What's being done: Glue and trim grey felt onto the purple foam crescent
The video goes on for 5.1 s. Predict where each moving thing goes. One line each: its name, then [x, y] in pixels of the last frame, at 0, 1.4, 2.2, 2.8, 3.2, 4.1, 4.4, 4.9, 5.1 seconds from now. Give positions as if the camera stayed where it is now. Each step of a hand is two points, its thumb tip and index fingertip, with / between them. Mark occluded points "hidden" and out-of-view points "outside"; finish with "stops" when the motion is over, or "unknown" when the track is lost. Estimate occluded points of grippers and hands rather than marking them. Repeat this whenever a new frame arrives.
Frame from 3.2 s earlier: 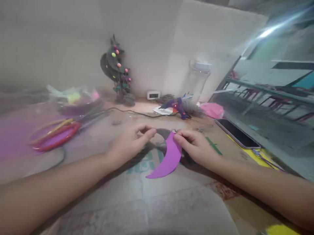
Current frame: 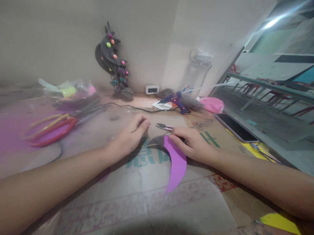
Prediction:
purple foam crescent with grey tip: [178, 159] [177, 152] [177, 153] [175, 151] [174, 152] [175, 150] stops
left hand: [148, 120]/[148, 128] [160, 133]/[155, 139] [162, 133]/[155, 143] [161, 135]/[158, 138] [159, 132]/[155, 140] [157, 126]/[156, 130] [156, 124]/[154, 130] [146, 117]/[148, 127] [157, 125]/[155, 130]
right hand: [171, 137]/[178, 145] [173, 129]/[182, 139] [173, 132]/[182, 141] [173, 131]/[182, 140] [172, 132]/[182, 141] [174, 130]/[181, 140] stops

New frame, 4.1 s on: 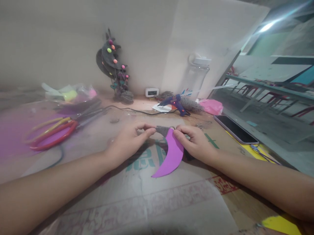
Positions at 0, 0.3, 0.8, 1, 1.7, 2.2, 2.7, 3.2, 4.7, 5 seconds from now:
purple foam crescent with grey tip: [175, 153] [175, 152] [175, 150] [174, 151] [173, 159] [172, 164] [173, 160] [161, 161] [163, 168] [163, 167]
small pink thread snips: [166, 129] [166, 129] [166, 129] [166, 129] [166, 129] [166, 129] [166, 129] [166, 129] [174, 137] [174, 139]
left hand: [157, 129]/[156, 132] [156, 127]/[154, 132] [146, 120]/[148, 130] [157, 128]/[155, 133] [160, 137]/[162, 141] [160, 141]/[158, 145] [161, 137]/[157, 146] [160, 134]/[155, 143] [160, 137]/[154, 148] [159, 137]/[155, 148]
right hand: [174, 133]/[181, 142] [174, 132]/[182, 142] [174, 130]/[182, 140] [174, 131]/[181, 140] [170, 138]/[177, 146] [168, 144]/[176, 151] [170, 138]/[175, 147] [179, 121]/[184, 130] [180, 138]/[171, 132] [179, 141]/[172, 135]

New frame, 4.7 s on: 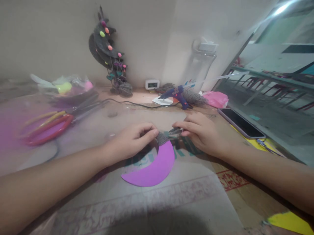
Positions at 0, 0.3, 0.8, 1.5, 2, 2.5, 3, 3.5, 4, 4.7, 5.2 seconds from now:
purple foam crescent with grey tip: [163, 164] [164, 163] [164, 163] [164, 163] [164, 164] [163, 163] [162, 169] [162, 171] [163, 152] [176, 130] [175, 140]
small pink thread snips: [177, 132] [176, 134] [176, 136] [176, 134] [176, 135] [176, 134] [173, 141] [170, 142] [191, 129] [181, 150] [183, 155]
left hand: [161, 131]/[154, 143] [159, 131]/[156, 143] [160, 132]/[156, 143] [161, 132]/[156, 143] [159, 131]/[156, 143] [160, 131]/[156, 143] [160, 133]/[154, 145] [161, 133]/[154, 145] [156, 125]/[156, 132] [159, 128]/[155, 140] [159, 130]/[154, 140]
right hand: [182, 133]/[173, 126] [182, 135]/[173, 129] [181, 138]/[171, 130] [181, 136]/[172, 130] [179, 136]/[172, 131] [180, 135]/[172, 130] [176, 143]/[170, 137] [174, 147]/[170, 139] [179, 135]/[182, 128] [188, 138]/[185, 140] [186, 165]/[180, 142]

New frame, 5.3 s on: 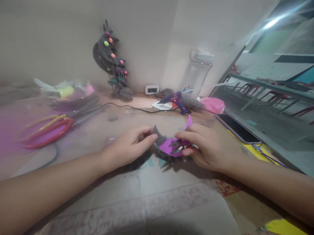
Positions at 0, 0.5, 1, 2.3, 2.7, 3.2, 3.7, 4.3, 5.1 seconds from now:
purple foam crescent with grey tip: [170, 147] [171, 154] [169, 156] [170, 159] [169, 158] [171, 160] [171, 159] [172, 159] [170, 153]
small pink thread snips: [180, 147] [175, 139] [174, 141] [174, 143] [174, 142] [176, 140] [174, 143] [178, 138] [177, 136]
right hand: [182, 150]/[176, 138] [176, 141]/[172, 135] [177, 144]/[172, 138] [176, 146]/[171, 139] [175, 144]/[172, 139] [176, 144]/[172, 138] [175, 146]/[170, 140] [177, 142]/[173, 137] [177, 142]/[173, 135]

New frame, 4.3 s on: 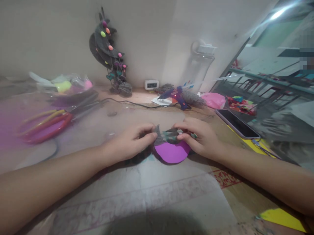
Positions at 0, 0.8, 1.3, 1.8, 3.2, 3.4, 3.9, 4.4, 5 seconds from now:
purple foam crescent with grey tip: [172, 153] [170, 147] [170, 147] [170, 150] [172, 151] [173, 151] [172, 146] [175, 148] [169, 146]
small pink thread snips: [178, 133] [177, 131] [175, 132] [174, 135] [177, 131] [182, 124] [192, 122] [189, 133] [185, 149]
left hand: [157, 134]/[150, 143] [156, 130]/[150, 139] [156, 130]/[151, 139] [158, 133]/[151, 142] [158, 130]/[152, 141] [157, 131]/[153, 141] [156, 127]/[151, 139] [159, 138]/[153, 143] [160, 128]/[152, 141]
right hand: [177, 137]/[173, 131] [177, 136]/[173, 130] [176, 136]/[173, 130] [174, 140]/[170, 133] [178, 135]/[174, 131] [183, 129]/[179, 123] [181, 121]/[187, 120] [187, 115]/[190, 117] [177, 140]/[173, 141]

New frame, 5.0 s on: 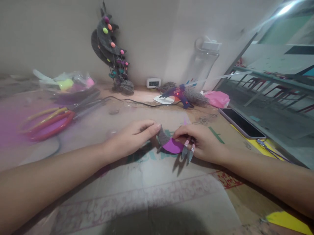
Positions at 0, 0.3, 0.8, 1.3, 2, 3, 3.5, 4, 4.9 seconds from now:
purple foam crescent with grey tip: [171, 145] [172, 147] [171, 148] [176, 153] [174, 153] [173, 146] [173, 140] [172, 141] [171, 143]
small pink thread snips: [188, 148] [188, 149] [186, 151] [185, 132] [174, 141] [179, 138] [187, 138] stops
left hand: [162, 126]/[154, 140] [161, 128]/[153, 140] [162, 131]/[153, 142] [164, 131]/[155, 143] [164, 132]/[154, 144] [162, 127]/[154, 139] [166, 133]/[161, 139] [166, 133]/[160, 141] [163, 128]/[158, 139]
right hand: [180, 139]/[175, 141] [178, 141]/[174, 142] [177, 141]/[173, 143] [178, 139]/[176, 123] [176, 143]/[171, 137] [173, 143]/[171, 133] [176, 134]/[178, 137] [174, 135]/[177, 138] [173, 137]/[176, 141]

